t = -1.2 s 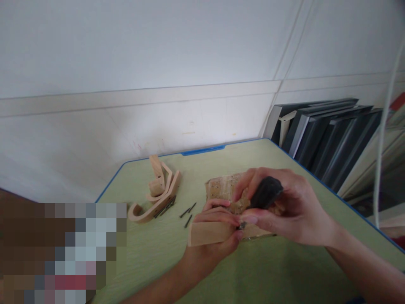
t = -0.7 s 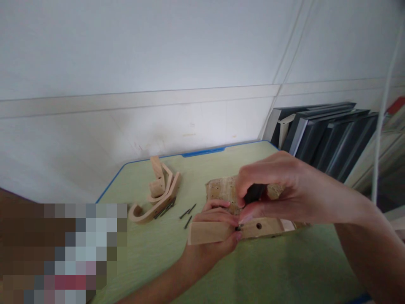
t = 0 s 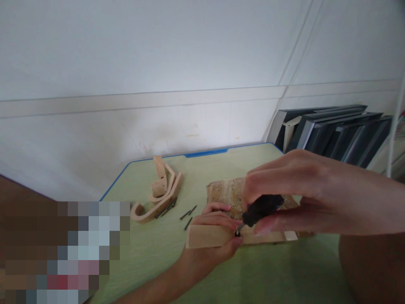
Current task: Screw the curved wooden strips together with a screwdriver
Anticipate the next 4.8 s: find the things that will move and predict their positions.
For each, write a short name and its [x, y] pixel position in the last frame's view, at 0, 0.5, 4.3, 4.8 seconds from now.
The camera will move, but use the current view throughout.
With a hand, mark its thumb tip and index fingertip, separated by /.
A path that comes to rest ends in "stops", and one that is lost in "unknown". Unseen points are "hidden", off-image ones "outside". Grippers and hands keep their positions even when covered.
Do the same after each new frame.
black-handled screwdriver: [254, 214] [255, 211] hidden [237, 204]
curved wooden strip with holes: [242, 235] [243, 235] [223, 238] [244, 235]
rough pitted wooden block: [237, 202] [237, 202] [257, 170] [260, 214]
dark metal screw: [237, 233] [239, 233] hidden [240, 244]
left hand: [242, 238]/[241, 235] [243, 238]/[241, 231] [241, 237]/[236, 231] [246, 247]/[241, 237]
right hand: [256, 233]/[245, 220] [256, 222]/[265, 222] unknown

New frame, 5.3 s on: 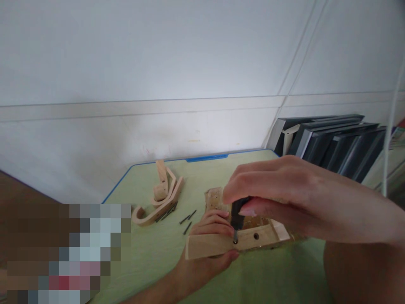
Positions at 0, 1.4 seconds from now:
rough pitted wooden block: [251, 220] [216, 192]
dark metal screw: [235, 241] [243, 229]
right hand: [249, 212]/[224, 215] [238, 217]/[219, 220]

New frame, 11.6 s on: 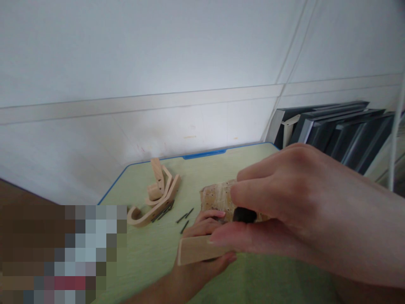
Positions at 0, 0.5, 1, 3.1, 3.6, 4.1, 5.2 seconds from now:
black-handled screwdriver: [244, 217] [242, 230] [242, 222] [245, 237] [240, 238] [241, 228] [247, 220]
rough pitted wooden block: [225, 200] [225, 200] [225, 200] [225, 200] [262, 235] [254, 236] [239, 223]
dark metal screw: hidden [232, 242] [234, 240] [230, 247] [227, 281] [224, 280] [226, 265]
right hand: [220, 237]/[253, 241] [260, 233]/[258, 249] [241, 230]/[251, 235] [282, 242]/[254, 240] [247, 259]/[234, 241] [257, 213]/[236, 196] [262, 213]/[243, 187]

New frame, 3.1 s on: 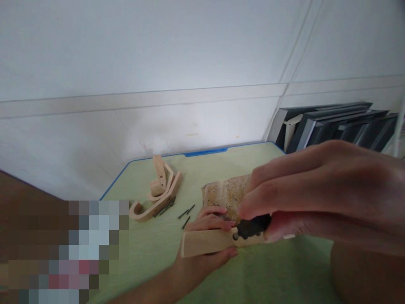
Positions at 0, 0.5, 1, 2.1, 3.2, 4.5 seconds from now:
black-handled screwdriver: [250, 227] [245, 228] [246, 219] [251, 212] [247, 163] [253, 173]
curved wooden strip with holes: [237, 240] [242, 240] [241, 241] [241, 239] [243, 194] [245, 195]
rough pitted wooden block: [232, 199] [266, 228] [258, 227] [243, 215] [253, 177] [256, 181]
dark metal screw: [235, 236] [232, 267] [229, 267] [231, 254] [240, 196] [243, 199]
left hand: [240, 250]/[233, 231] [235, 246]/[228, 237] [233, 247]/[229, 239] [236, 247]/[230, 236] [239, 201]/[235, 193] [241, 202]/[235, 194]
right hand: [286, 232]/[258, 230] [252, 247]/[239, 231] [261, 206]/[242, 189] [266, 206]/[248, 181] [250, 162]/[252, 142] [253, 178]/[265, 157]

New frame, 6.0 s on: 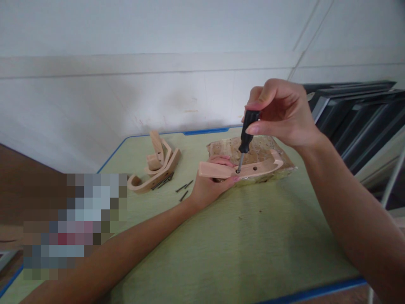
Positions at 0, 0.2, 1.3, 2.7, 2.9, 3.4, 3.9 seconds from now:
black-handled screwdriver: [246, 139] [246, 137] [253, 142] [251, 141] [253, 142] [256, 137] [255, 141]
right hand: [248, 131]/[261, 118] [244, 126]/[263, 114] [253, 147]/[274, 129] [262, 131]/[257, 129] [258, 130]/[264, 131] [249, 116]/[277, 132] [273, 130]/[249, 122]

